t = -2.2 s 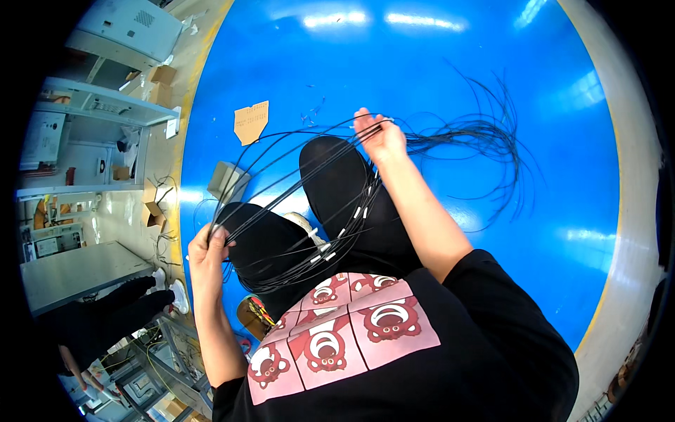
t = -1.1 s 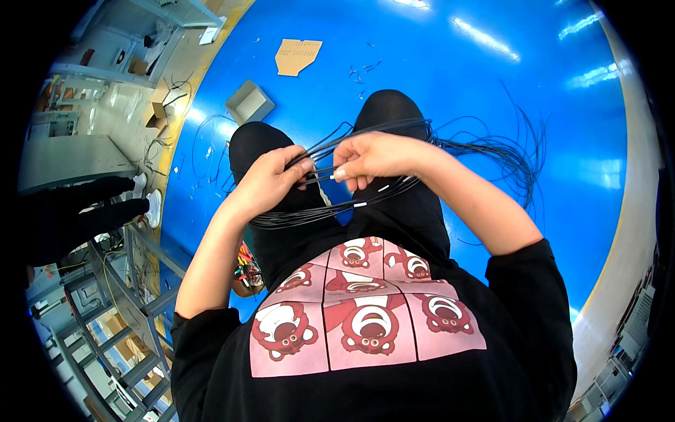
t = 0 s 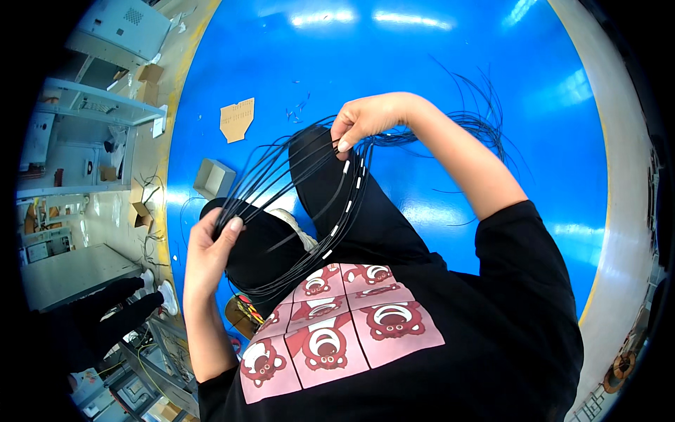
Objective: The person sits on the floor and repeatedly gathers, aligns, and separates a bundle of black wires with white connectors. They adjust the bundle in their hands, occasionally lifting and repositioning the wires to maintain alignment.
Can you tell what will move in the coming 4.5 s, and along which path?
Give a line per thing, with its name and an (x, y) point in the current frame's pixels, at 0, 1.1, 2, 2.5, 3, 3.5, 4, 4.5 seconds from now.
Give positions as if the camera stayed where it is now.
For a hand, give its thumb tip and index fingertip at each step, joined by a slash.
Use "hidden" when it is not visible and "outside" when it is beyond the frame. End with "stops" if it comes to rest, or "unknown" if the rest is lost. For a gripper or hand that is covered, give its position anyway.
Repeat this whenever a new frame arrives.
bundle of black wires with white connectors: (356, 158) (354, 121) (359, 176) (358, 179) (357, 175) (343, 137) (358, 131) (336, 140)
left hand: (233, 214)/(233, 229) (214, 215)/(219, 227) (270, 226)/(261, 228) (289, 237)/(278, 234) (291, 232)/(283, 232) (267, 219)/(259, 229) (199, 271)/(190, 276) (233, 253)/(223, 253)
right hand: (341, 153)/(338, 152) (354, 124)/(338, 129) (370, 188)/(368, 196) (340, 240)/(330, 241) (322, 232)/(313, 240) (290, 193)/(278, 207) (372, 126)/(360, 132) (371, 173)/(358, 163)

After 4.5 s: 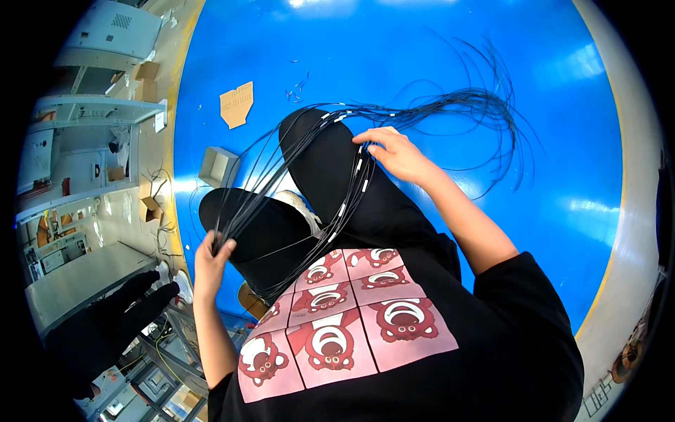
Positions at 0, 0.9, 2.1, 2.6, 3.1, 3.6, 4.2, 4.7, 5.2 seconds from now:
bundle of black wires with white connectors: (332, 118) (361, 164) (355, 161) (355, 156) (368, 164) (358, 177) (359, 185) (347, 191) (345, 183)
left hand: (233, 243)/(224, 244) (329, 248)/(323, 233) (329, 243)/(317, 241) (319, 238)/(311, 242) (317, 260)/(299, 261) (298, 281)/(280, 279) (298, 279)/(284, 278) (303, 270)/(288, 270) (294, 259)/(281, 266)
right hand: (371, 150)/(357, 140) (378, 190)/(371, 196) (341, 233)/(343, 239) (336, 230)/(333, 235) (373, 219)/(363, 226) (428, 169)/(420, 175) (436, 133)/(432, 138) (401, 188)/(398, 175) (352, 223)/(350, 235)

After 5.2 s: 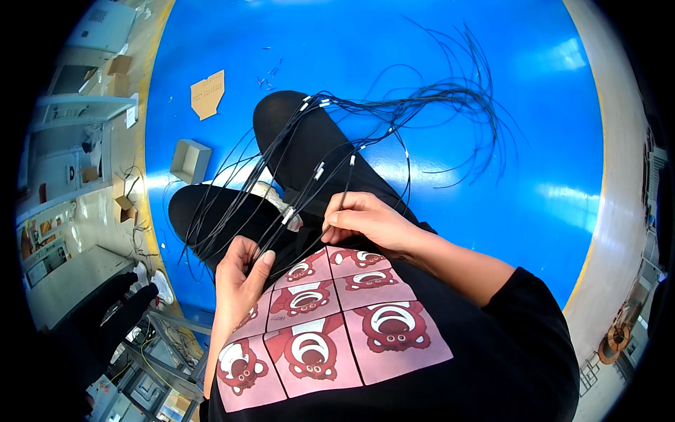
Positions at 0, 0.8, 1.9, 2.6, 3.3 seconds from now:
bundle of black wires with white connectors: (320, 171) (333, 184) (309, 159) (322, 166) (354, 172)
left hand: (269, 254)/(255, 263) (277, 274)/(261, 277) (255, 240)/(256, 249) (249, 248)/(248, 258) (257, 259)/(251, 268)
right hand: (328, 214)/(327, 226) (399, 135)/(397, 139) (291, 218)/(291, 222) (319, 183)/(312, 192) (370, 155)/(361, 158)

